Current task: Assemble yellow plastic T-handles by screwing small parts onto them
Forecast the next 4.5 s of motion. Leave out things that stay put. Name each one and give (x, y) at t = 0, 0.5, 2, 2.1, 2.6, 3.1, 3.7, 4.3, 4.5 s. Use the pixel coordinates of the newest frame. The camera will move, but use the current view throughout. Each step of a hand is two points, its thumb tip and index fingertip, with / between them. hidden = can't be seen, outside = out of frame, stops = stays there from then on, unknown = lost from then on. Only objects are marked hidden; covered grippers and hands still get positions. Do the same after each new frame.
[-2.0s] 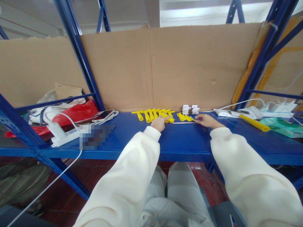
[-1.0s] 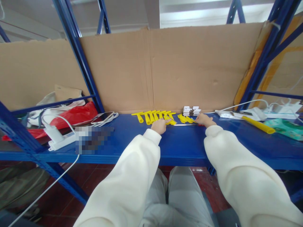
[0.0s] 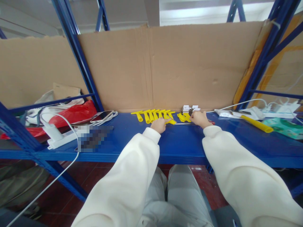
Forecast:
right hand: (191, 117)/(191, 119) (192, 118)/(188, 120) (193, 122)/(192, 122) (193, 122)/(192, 123) (194, 122)/(192, 123) (188, 118)/(187, 119) (175, 120)/(176, 121) (175, 121)/(175, 119) (175, 121)/(175, 119)

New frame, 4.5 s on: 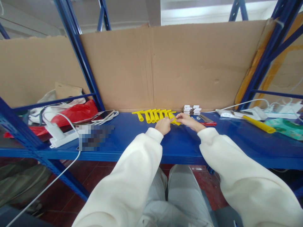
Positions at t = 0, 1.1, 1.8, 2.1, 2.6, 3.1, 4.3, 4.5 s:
left hand: (169, 123)/(174, 119) (168, 126)/(174, 118) (167, 123)/(174, 116) (167, 123)/(174, 115) (175, 122)/(171, 110) (176, 125)/(172, 114) stops
right hand: (176, 121)/(176, 119) (175, 118)/(177, 119) (173, 116)/(175, 117) (177, 114)/(177, 116) (201, 119)/(198, 119) (200, 120)/(196, 119) (198, 120)/(195, 121) (197, 120)/(194, 121)

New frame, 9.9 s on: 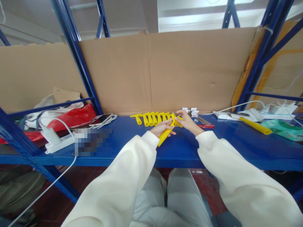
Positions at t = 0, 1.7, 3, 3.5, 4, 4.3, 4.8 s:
yellow plastic T-handle: (168, 130) (161, 125) (163, 127) stops
red-handled screwdriver: (202, 126) (198, 127) (195, 120) stops
left hand: (175, 128)/(174, 117) (167, 120)/(162, 111) (170, 125)/(164, 115) (170, 125)/(163, 115) (168, 126)/(163, 115) (168, 127)/(163, 115) (168, 125)/(165, 113)
right hand: (173, 117)/(176, 114) (197, 126)/(202, 127) (194, 122)/(195, 121) (194, 123)/(195, 122) (194, 123)/(196, 123) (193, 125)/(195, 124) (193, 123)/(199, 121)

